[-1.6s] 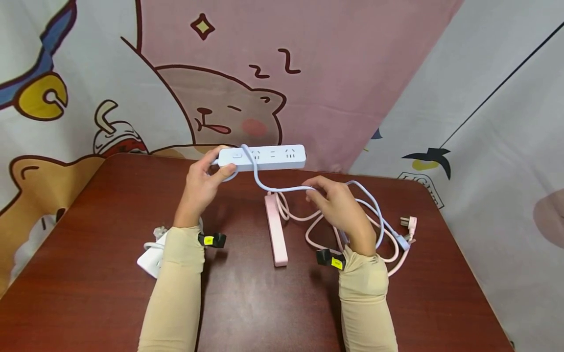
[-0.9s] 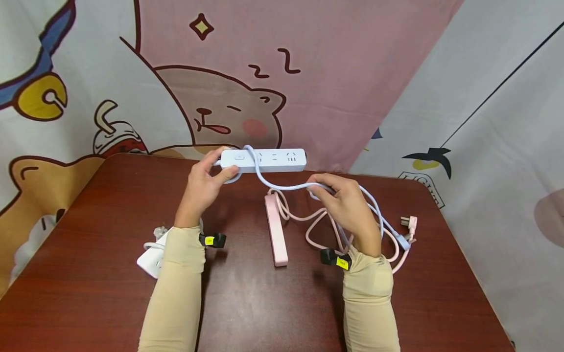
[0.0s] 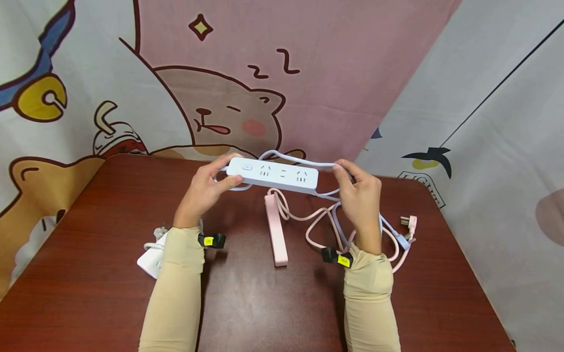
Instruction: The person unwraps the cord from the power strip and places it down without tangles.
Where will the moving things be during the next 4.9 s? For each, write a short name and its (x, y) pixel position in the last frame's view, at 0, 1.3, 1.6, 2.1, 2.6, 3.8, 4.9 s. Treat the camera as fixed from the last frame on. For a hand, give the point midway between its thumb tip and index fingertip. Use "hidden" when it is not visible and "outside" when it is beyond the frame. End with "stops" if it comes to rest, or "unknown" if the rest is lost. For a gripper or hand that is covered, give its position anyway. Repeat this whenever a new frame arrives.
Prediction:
light blue power strip with cord: (272, 175) (253, 146) (249, 150) (253, 162) (257, 173) (260, 181) (257, 183)
left hand: (249, 168) (232, 151) (232, 154) (241, 166) (246, 173) (245, 193) (168, 209)
right hand: (341, 165) (342, 193) (348, 200) (351, 214) (351, 228) (346, 212) (293, 199)

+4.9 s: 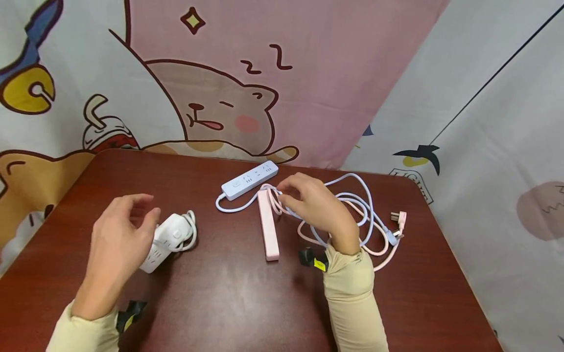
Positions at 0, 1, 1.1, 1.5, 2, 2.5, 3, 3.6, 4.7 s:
white power strip with cord: (165, 242) (162, 243) (162, 244) (163, 242) (162, 239) (183, 210) (237, 177) (264, 171) (269, 178)
left hand: (159, 204) (140, 254) (141, 256) (147, 259) (148, 250) (164, 216) (217, 168) (252, 164) (259, 172)
right hand: (285, 195) (190, 219) (191, 222) (191, 227) (193, 230) (219, 203) (271, 175) (299, 166) (303, 163)

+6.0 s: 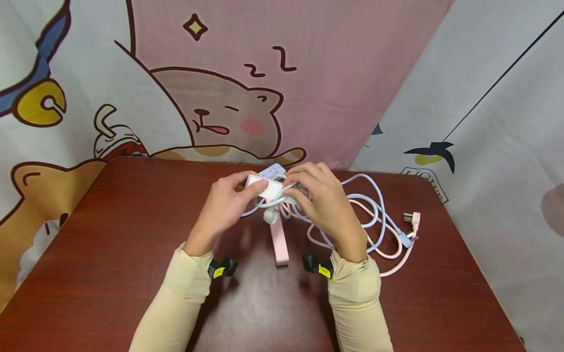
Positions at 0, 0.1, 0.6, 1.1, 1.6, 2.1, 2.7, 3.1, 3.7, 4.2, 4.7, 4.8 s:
white power strip with cord: (271, 190) (270, 190) (268, 189) (267, 187) (267, 188) (270, 187) (269, 186) (268, 186) (269, 182) stops
left hand: (271, 183) (271, 183) (266, 180) (267, 179) (266, 179) (270, 180) (269, 181) (272, 180) (271, 174) (265, 169) stops

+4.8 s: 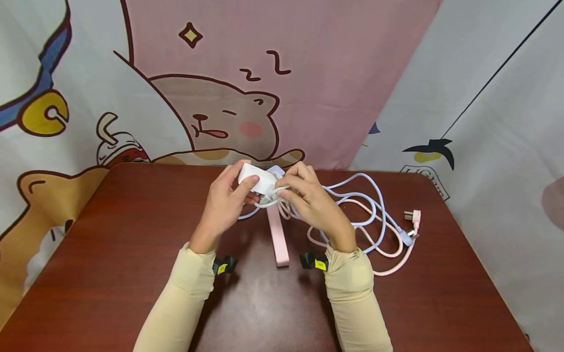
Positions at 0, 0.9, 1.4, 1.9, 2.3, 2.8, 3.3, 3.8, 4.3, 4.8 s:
white power strip with cord: (263, 182) (263, 182) (262, 183) (265, 191) (265, 189) (263, 186) (266, 189) (267, 193) (266, 192) (263, 190)
left hand: (263, 170) (261, 169) (258, 170) (267, 176) (263, 173) (258, 173) (262, 181) (262, 190) (259, 191) (256, 189)
right hand: (282, 193) (282, 202) (281, 202) (284, 216) (286, 212) (289, 199) (300, 182) (312, 169) (329, 164) (324, 164)

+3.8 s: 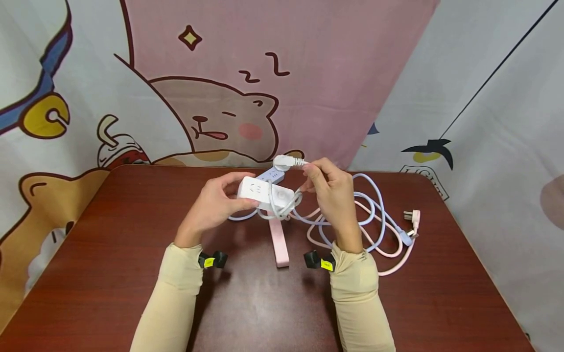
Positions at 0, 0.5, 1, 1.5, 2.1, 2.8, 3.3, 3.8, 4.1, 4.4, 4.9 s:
white power strip with cord: (266, 194) (266, 192) (262, 190) (261, 187) (257, 182) (250, 176) (248, 175) (250, 178) (249, 178) (247, 176) (239, 167)
left hand: (262, 190) (259, 191) (256, 189) (254, 186) (250, 182) (243, 176) (241, 175) (243, 178) (242, 177) (239, 174) (232, 168)
right hand: (311, 169) (327, 164) (323, 165) (321, 167) (320, 168) (317, 180) (317, 176) (323, 167) (323, 161) (323, 165) (321, 178)

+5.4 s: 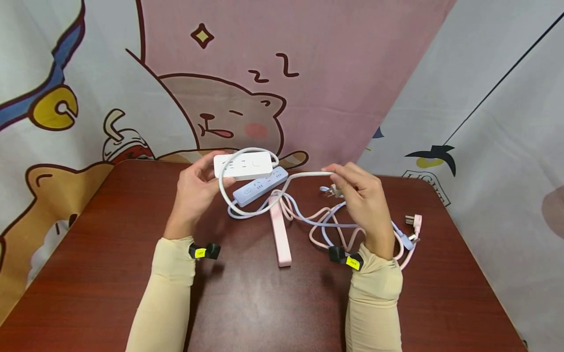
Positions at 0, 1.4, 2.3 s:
white power strip with cord: (243, 164) (220, 178) (209, 187)
left hand: (236, 166) (214, 176) (202, 184)
right hand: (335, 174) (444, 172) (422, 194)

